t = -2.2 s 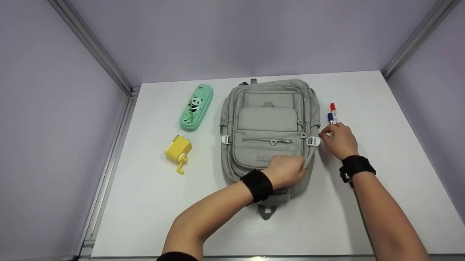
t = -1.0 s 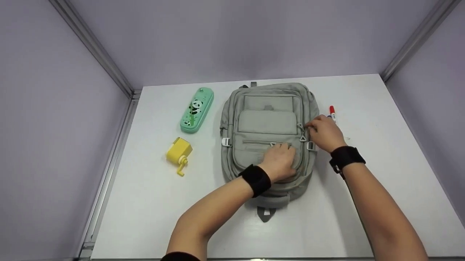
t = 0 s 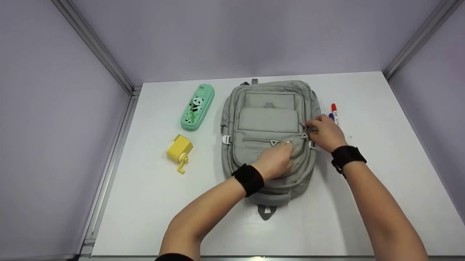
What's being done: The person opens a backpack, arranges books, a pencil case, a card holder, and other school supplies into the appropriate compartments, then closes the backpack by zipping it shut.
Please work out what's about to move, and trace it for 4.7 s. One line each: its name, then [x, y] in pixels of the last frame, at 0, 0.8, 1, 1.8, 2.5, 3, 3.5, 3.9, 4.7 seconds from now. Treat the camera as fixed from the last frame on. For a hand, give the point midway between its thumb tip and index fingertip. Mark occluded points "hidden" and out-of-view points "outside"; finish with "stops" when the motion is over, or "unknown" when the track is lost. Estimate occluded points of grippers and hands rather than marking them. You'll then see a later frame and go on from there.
left hand: [289, 156] [288, 156] [288, 156] [288, 154] [287, 154] [288, 154] [287, 156] [289, 158] [305, 156]
right hand: [308, 128] [313, 123] [314, 124] [314, 139] [314, 146] [314, 149] [313, 153] [312, 156] [309, 148]

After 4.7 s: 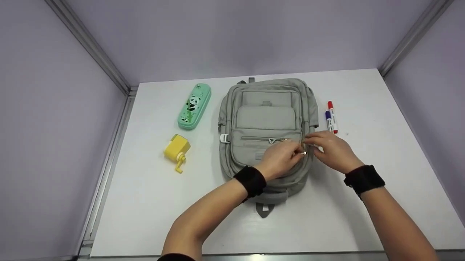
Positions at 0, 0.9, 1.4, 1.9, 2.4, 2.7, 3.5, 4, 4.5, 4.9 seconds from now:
left hand: [302, 153] [298, 164] [302, 166] [295, 162] [297, 159] [293, 161] [292, 167] [288, 165] [280, 171] [277, 171]

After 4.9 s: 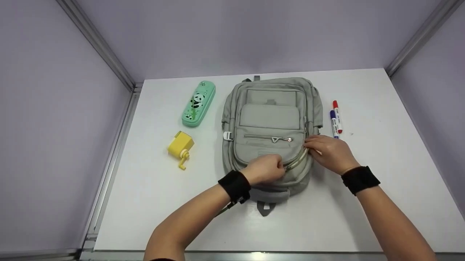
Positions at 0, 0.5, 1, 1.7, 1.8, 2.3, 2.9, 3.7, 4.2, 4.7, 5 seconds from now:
left hand: [280, 170] [283, 168] [274, 170] [265, 173] [266, 173] [261, 173] [249, 173] [240, 171] [240, 172] [238, 172] [231, 169]
right hand: [306, 146] [294, 166] [293, 164] [291, 167] [286, 169] [281, 168] [282, 169] [281, 169] [260, 171] stops

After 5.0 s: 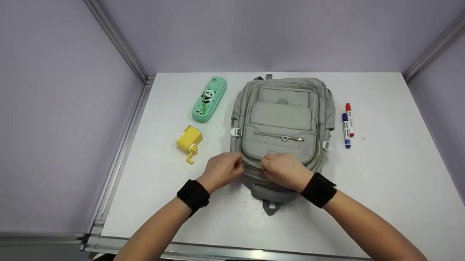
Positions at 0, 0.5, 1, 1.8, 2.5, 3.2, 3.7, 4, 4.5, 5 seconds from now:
left hand: [239, 166] [235, 160] [234, 153] [232, 142] [235, 132] [237, 121] [237, 116] [237, 113] [236, 112] [262, 132]
right hand: [268, 167] [268, 168] [271, 166] [272, 163] [272, 166] [272, 167] [272, 168] [272, 167] [273, 165] [279, 153]

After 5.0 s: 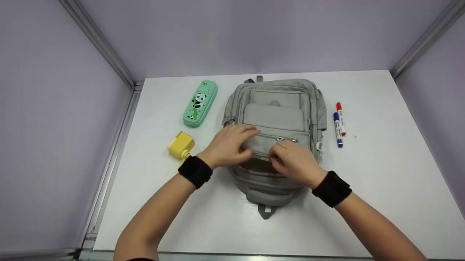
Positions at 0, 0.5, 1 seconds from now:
left hand: [255, 136] [255, 143] [236, 152]
right hand: [273, 156] [288, 151] [298, 140]

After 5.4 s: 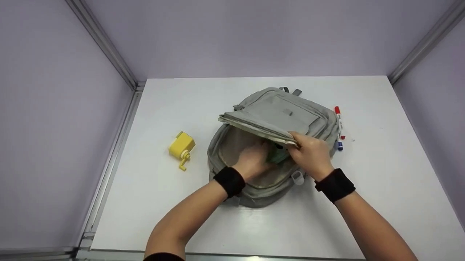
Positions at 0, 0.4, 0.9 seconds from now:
left hand: [272, 153] [248, 148] [185, 138]

